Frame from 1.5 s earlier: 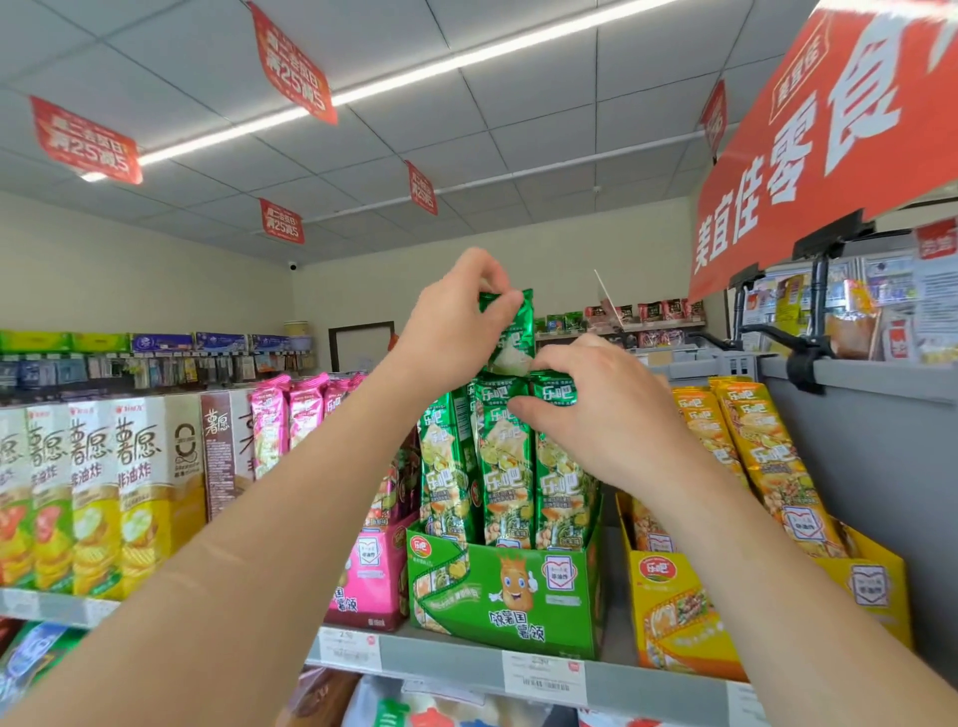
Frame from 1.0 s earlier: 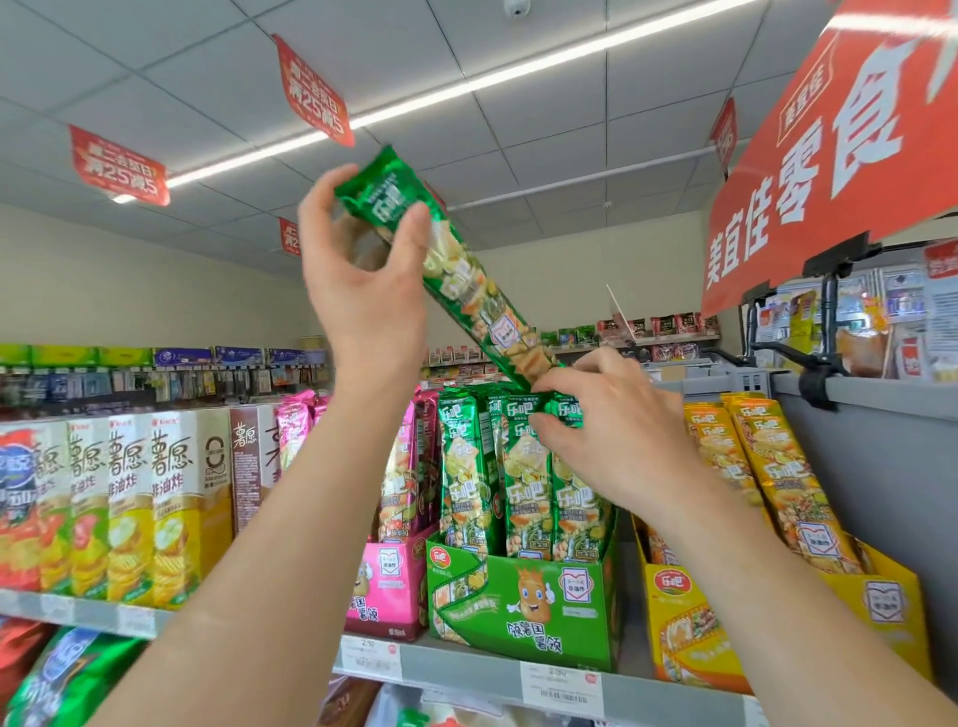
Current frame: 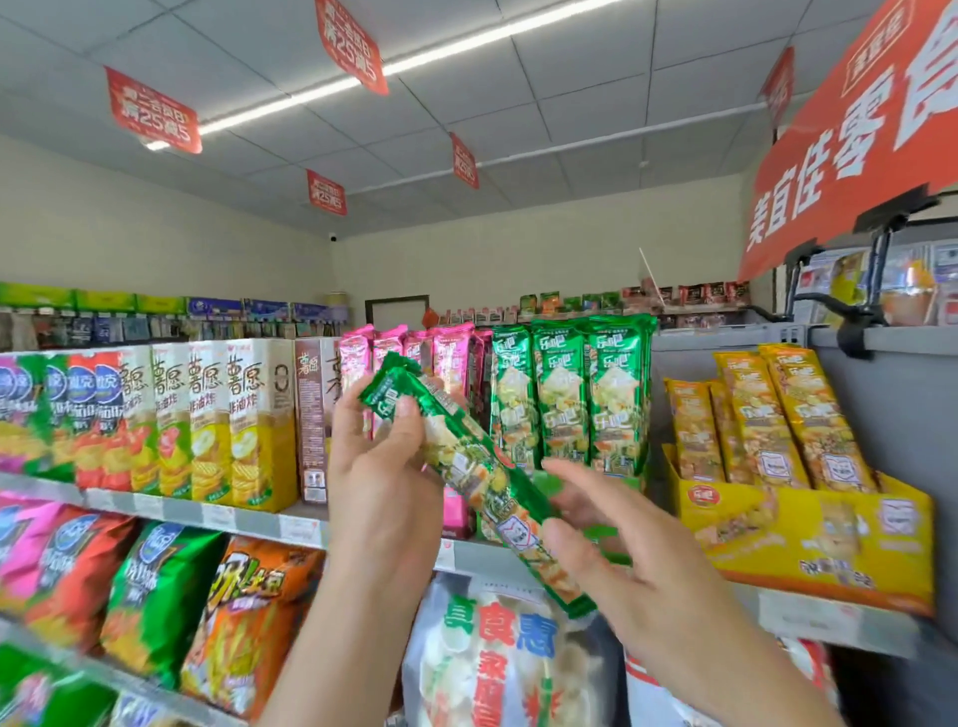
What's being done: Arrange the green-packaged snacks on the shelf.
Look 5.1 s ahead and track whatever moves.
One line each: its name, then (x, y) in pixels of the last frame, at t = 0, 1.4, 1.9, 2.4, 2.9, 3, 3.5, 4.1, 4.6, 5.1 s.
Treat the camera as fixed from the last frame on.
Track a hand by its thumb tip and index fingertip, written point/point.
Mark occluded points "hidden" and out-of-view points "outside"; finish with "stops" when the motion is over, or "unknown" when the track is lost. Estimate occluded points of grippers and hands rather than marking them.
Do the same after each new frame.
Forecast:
green snack packet: (476, 477) (626, 692) outside outside (437, 663) (419, 633) (376, 629) (432, 616) (513, 510) (599, 326)
left hand: (417, 404)/(394, 370) (516, 533)/(527, 533) outside/(618, 616) outside/(606, 683) (478, 704)/(474, 629) (444, 682)/(459, 637) (405, 671)/(416, 636) (415, 567)/(455, 553) (516, 448)/(474, 345) (562, 250)/(574, 187)
right hand: (556, 546)/(532, 455) outside/(655, 717) outside outside (503, 721)/outside (457, 719)/outside outside/(406, 710) outside outside/(570, 649) (567, 275)/(587, 158)

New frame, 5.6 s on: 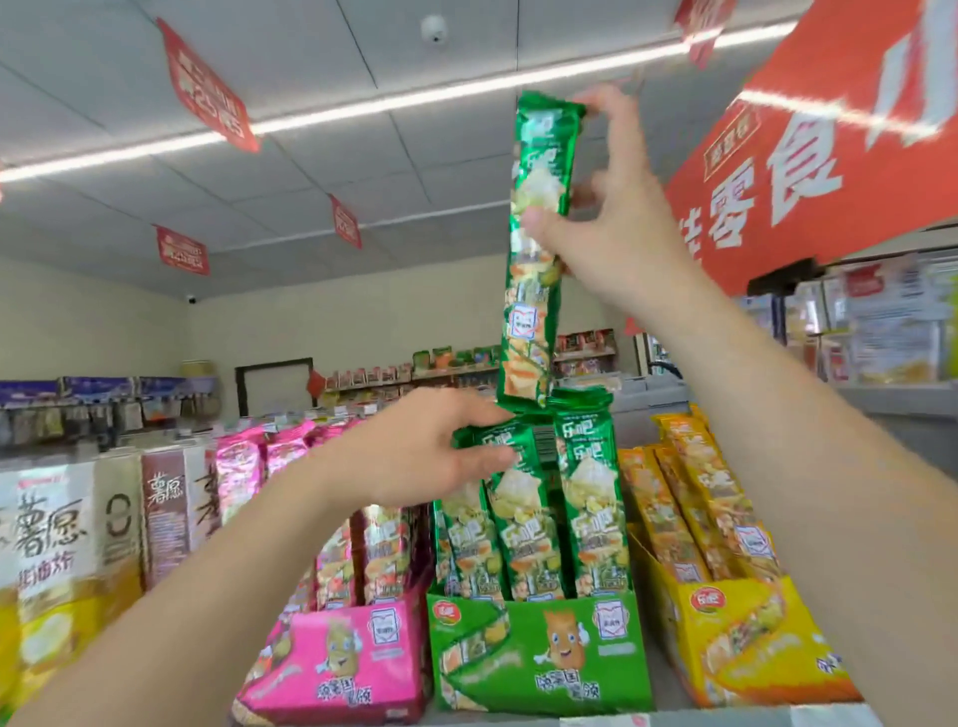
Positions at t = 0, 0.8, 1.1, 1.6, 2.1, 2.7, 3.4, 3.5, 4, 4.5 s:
left hand: (514, 454)/(510, 410) (537, 453)/(522, 409) (512, 452)/(543, 402) (514, 434)/(531, 418) (523, 434)/(526, 411) (504, 439)/(528, 406) (517, 400)/(554, 380) (522, 413)/(548, 398) (521, 424)/(526, 406) (532, 363)/(518, 364)
right hand: (530, 219)/(568, 102) (511, 381)/(568, 408) (517, 395)/(518, 391) (508, 402)/(543, 401) (484, 376)/(519, 396) (534, 443)/(530, 416) (552, 445)/(521, 406) (553, 442)/(530, 406) (559, 439)/(536, 394) (559, 442)/(536, 398)

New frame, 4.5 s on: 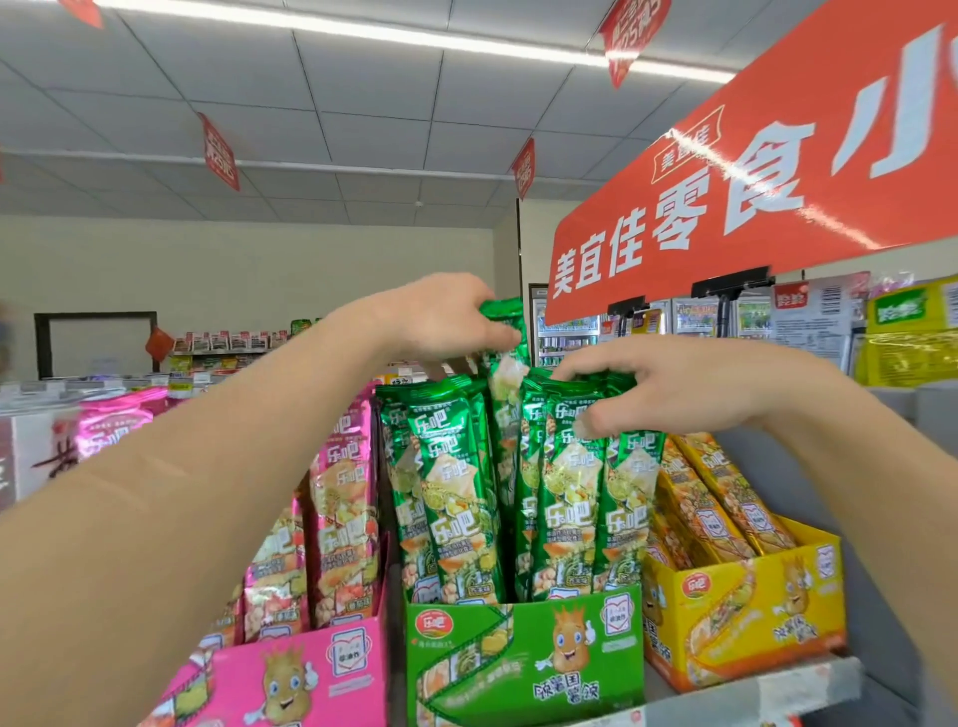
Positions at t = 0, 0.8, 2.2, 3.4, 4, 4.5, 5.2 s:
green snack packet: (507, 405) (579, 186) outside outside outside outside outside
left hand: (521, 337)/(499, 337) (427, 56)/(487, 66) (879, 612)/(760, 512) outside outside outside outside
right hand: (567, 425)/(528, 376) (642, 267)/(640, 222) outside outside outside outside outside

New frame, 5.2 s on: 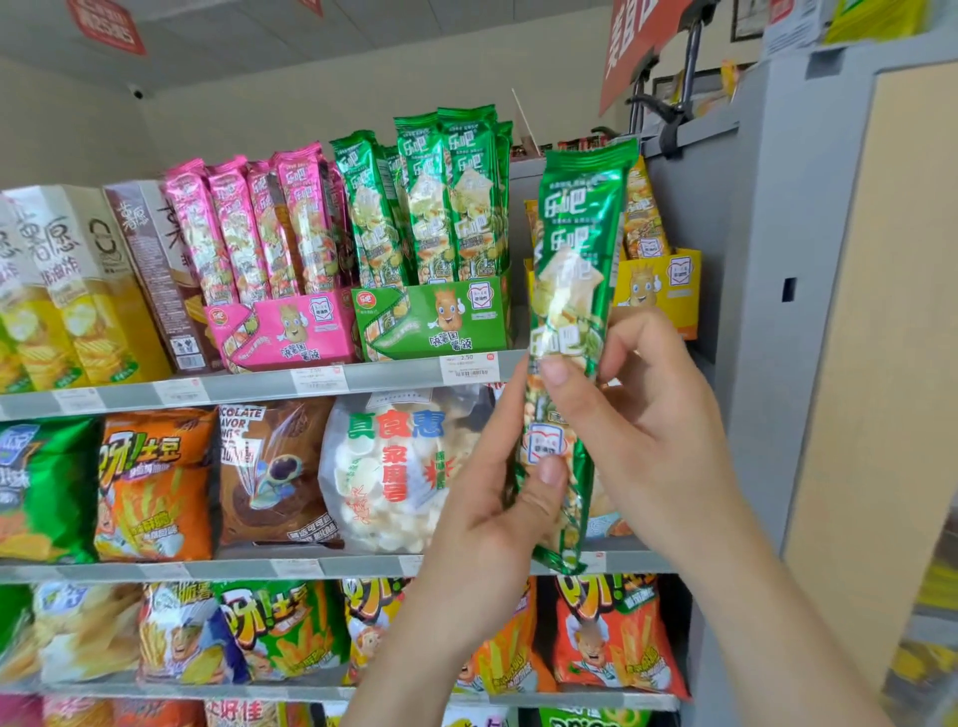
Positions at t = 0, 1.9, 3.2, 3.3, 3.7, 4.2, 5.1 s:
green snack packet: (569, 357) outside hidden hidden hidden hidden hidden
left hand: (564, 454)/(546, 355) (415, 159)/(423, 141) (440, 155)/(445, 122) (443, 156)/(435, 131) (426, 175)/(439, 129) (443, 121)/(455, 134) outside
right hand: (547, 360)/(604, 377) outside (425, 119)/(430, 139) (406, 84)/(430, 139) (415, 149)/(432, 140) (427, 142)/(440, 149) (395, 95)/(427, 105)

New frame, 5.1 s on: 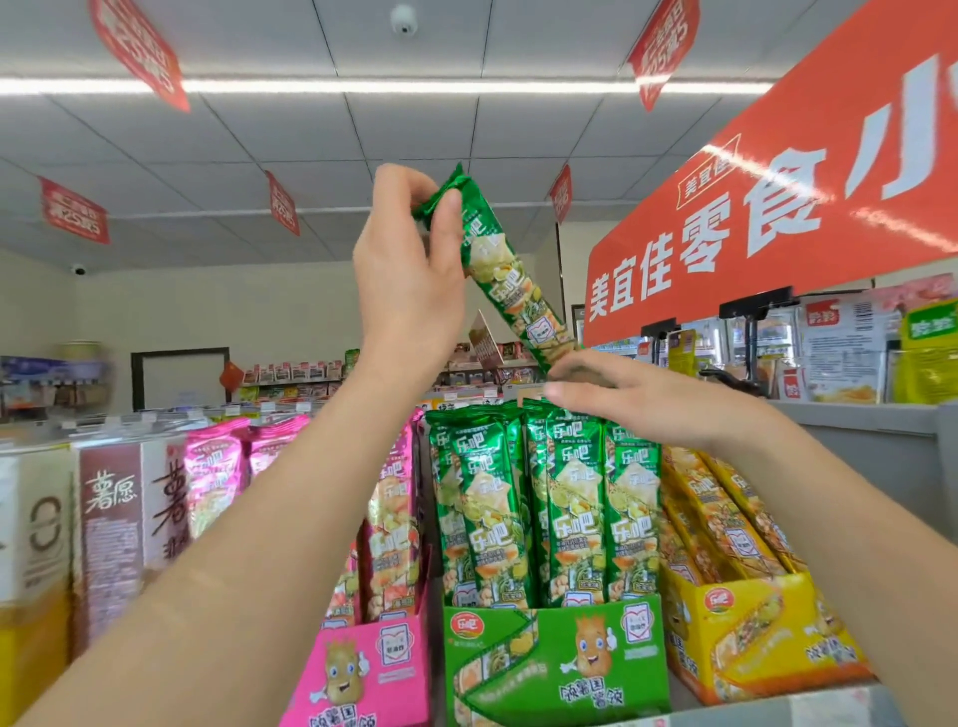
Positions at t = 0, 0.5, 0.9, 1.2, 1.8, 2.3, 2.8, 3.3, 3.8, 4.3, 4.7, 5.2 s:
green snack packet: (506, 277) (619, 296) (777, 535) (902, 648) outside outside outside outside outside outside outside (942, 723)
left hand: (442, 190)/(436, 197) (498, 196)/(480, 175) (672, 345)/(660, 289) (888, 495)/(717, 398) outside/(754, 474) outside outside outside outside outside outside outside
right hand: (541, 381)/(536, 376) (752, 381)/(723, 365) (953, 690)/(845, 711) outside outside outside outside outside outside outside outside (901, 473)/(919, 480)

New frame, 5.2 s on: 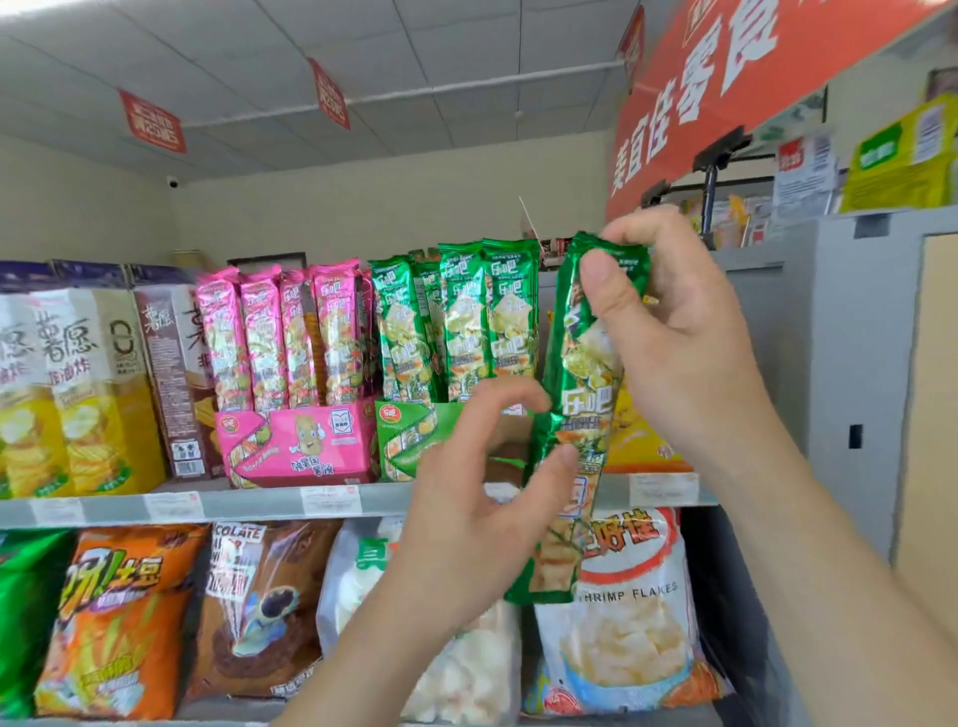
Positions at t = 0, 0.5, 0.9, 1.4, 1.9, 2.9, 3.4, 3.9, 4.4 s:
green snack packet: (579, 412) (536, 73) (472, 96) (477, 225) (473, 247) hidden hidden hidden hidden
green snack packet: (403, 342) (403, 342) (403, 342) (403, 342) (403, 342) (403, 342) (403, 342) (403, 342) (390, 295)
left hand: (577, 451)/(560, 415) (437, 208)/(459, 194) (466, 262)/(440, 283) (445, 211)/(446, 243) (452, 263)/(467, 267) (453, 264)/(464, 272) (453, 250)/(441, 274) (420, 204)/(435, 254) (391, 223)/(409, 203)
right hand: (586, 248)/(594, 251) outside (453, 22)/outside (447, 200)/(461, 156) (442, 222)/(460, 221) (413, 255)/(449, 262) (446, 259)/(471, 272) (397, 211)/(435, 247) (445, 292)/(448, 237)

